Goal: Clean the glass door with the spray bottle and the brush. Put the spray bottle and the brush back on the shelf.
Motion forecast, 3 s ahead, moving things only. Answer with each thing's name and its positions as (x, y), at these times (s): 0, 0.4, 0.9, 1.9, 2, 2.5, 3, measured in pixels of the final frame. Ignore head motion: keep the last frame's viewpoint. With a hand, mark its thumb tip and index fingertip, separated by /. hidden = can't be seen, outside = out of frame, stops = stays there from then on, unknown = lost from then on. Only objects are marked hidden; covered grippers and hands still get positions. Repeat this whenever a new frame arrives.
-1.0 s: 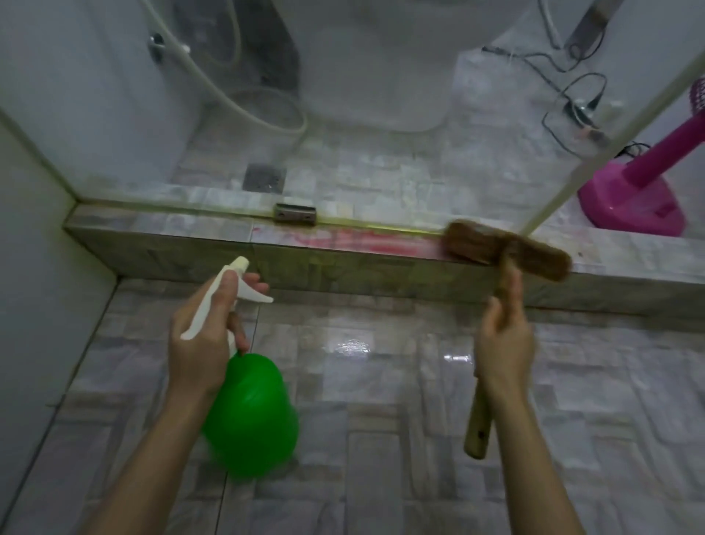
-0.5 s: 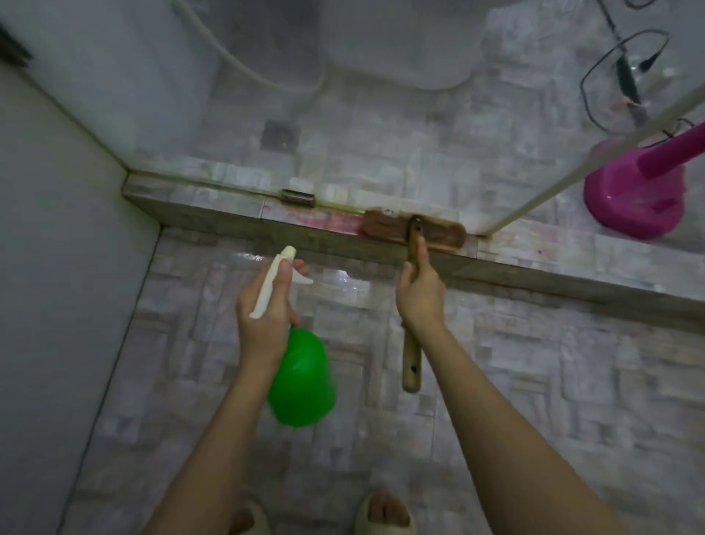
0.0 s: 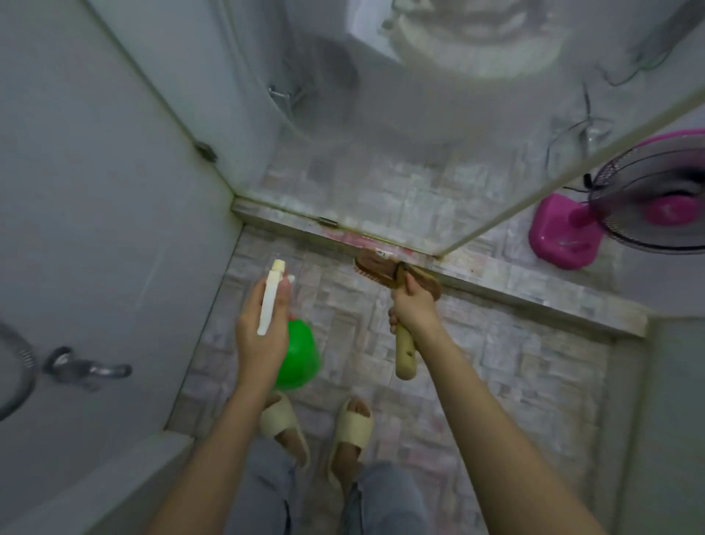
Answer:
green spray bottle with white trigger: (292, 339) (10, 479) outside hidden hidden hidden hidden
wooden long-handled scrub brush: (402, 296) (318, 268) (37, 268) hidden outside outside outside
left hand: (281, 284)/(290, 272) outside unknown
right hand: (397, 293)/(407, 271) (300, 270)/(323, 212) (85, 306)/outside unknown

